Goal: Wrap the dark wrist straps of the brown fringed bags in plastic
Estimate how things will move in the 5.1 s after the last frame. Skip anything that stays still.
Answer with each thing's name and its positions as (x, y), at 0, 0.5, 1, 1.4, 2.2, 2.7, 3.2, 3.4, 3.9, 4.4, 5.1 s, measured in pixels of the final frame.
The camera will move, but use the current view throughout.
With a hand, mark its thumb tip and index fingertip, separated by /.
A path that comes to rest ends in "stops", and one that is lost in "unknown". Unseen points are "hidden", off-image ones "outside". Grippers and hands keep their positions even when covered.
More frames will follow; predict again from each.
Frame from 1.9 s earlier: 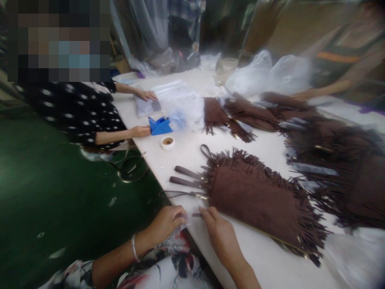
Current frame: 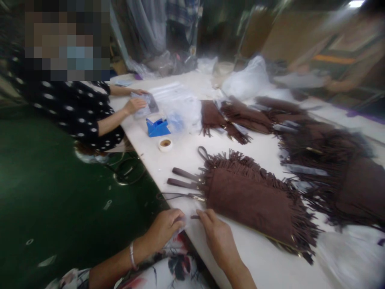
brown fringed bag with wrist strap: (250, 201) (250, 199) (250, 203) (250, 204) (243, 210) (244, 207) (246, 209) (244, 208) stops
clear plastic sleeve: (179, 226) (182, 227) (184, 227) (192, 230) (197, 234) (198, 236) (199, 241) stops
left hand: (183, 222)/(184, 224) (184, 224)/(184, 226) (190, 223)/(188, 226) (201, 223)/(197, 229) (200, 224)/(193, 232) (208, 228)/(204, 233) (210, 226)/(207, 226) (210, 224)/(207, 222) (209, 221)/(204, 221) (206, 223)/(201, 226) (204, 222)/(201, 225)
right hand: (213, 227)/(198, 213) (213, 229)/(198, 214) (210, 226)/(197, 213) (211, 230)/(200, 208) (212, 223)/(206, 233) (214, 222)/(211, 236) (214, 231)/(209, 234) (211, 228)/(208, 230) (211, 227)/(206, 232) (212, 227)/(208, 230) (208, 227)/(206, 228)

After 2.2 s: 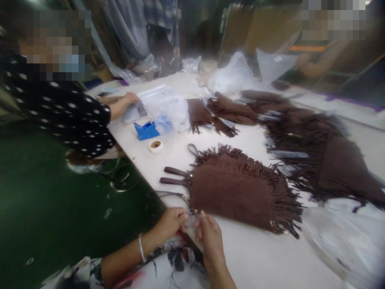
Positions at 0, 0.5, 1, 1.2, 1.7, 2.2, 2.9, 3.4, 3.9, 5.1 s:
clear plastic sleeve: (190, 225) (191, 226) (192, 231) (193, 231) (194, 231) (194, 231) (194, 231) (193, 232) (193, 232) (197, 232)
left hand: (192, 215)/(187, 224) (198, 217)/(197, 223) (201, 215)/(199, 216) (201, 213)/(199, 213) (200, 211)/(197, 212) (198, 214)/(195, 217) (196, 213)/(194, 216) (197, 213)/(193, 216) (196, 218)/(195, 220) (196, 217)/(199, 222)
right hand: (204, 212)/(199, 223) (205, 212)/(203, 225) (206, 219)/(202, 224) (203, 218)/(201, 220) (202, 216)/(199, 222) (204, 217)/(201, 220) (200, 217)/(199, 219) (200, 217)/(199, 218) (203, 217)/(202, 220) (202, 222)/(198, 220)

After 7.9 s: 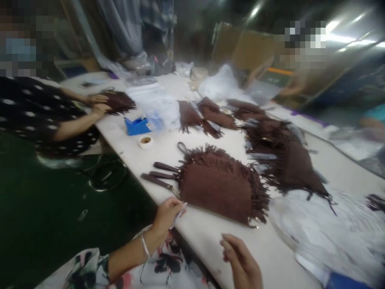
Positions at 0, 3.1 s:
brown fringed bag with wrist strap: (217, 191) (226, 194)
clear plastic sleeve: (177, 217) (193, 227)
left hand: (187, 205)/(183, 207) (191, 218)/(189, 215)

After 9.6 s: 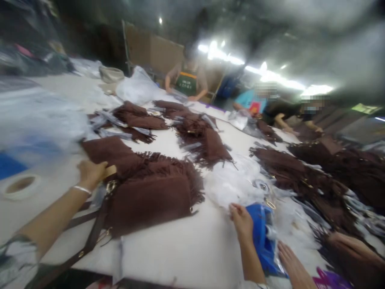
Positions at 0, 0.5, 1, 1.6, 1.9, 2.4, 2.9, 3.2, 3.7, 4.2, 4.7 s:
brown fringed bag with wrist strap: (150, 201) (150, 201) (150, 201) (150, 201) (150, 201) (150, 203) (158, 203) (157, 205) (157, 206) (155, 208) (156, 208)
clear plastic sleeve: (231, 209) (207, 230) (160, 234) outside outside outside outside outside outside outside outside
right hand: (231, 205)/(232, 204) (211, 233)/(211, 225) unknown

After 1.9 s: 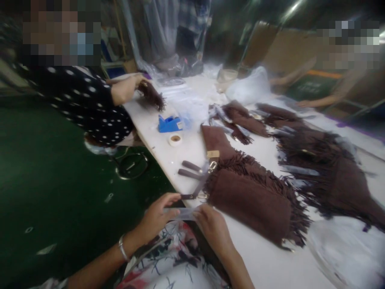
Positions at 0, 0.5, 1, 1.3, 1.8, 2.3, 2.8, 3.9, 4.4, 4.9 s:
brown fringed bag with wrist strap: (250, 205) (248, 203) (255, 209) stops
clear plastic sleeve: (182, 214) (181, 206) (161, 218) (168, 233) (160, 229) (153, 232) (154, 235) (155, 235) (141, 246) (161, 241)
left hand: (175, 210)/(175, 202) (181, 205)/(178, 213) (184, 220)/(187, 222) (183, 230)/(179, 234) (166, 229)/(165, 228) (161, 236)/(156, 232) (164, 238)/(159, 236) (171, 230)/(169, 234) (168, 234)/(172, 225) (181, 230)/(180, 232)
right hand: (199, 213)/(199, 221) (209, 197)/(206, 198) (217, 212)/(210, 206) (207, 227)/(202, 229) (184, 220)/(183, 220) (188, 215)/(187, 215) (189, 214)/(188, 214) (188, 217)/(188, 217) (189, 217)/(190, 218) (182, 222)/(183, 223)

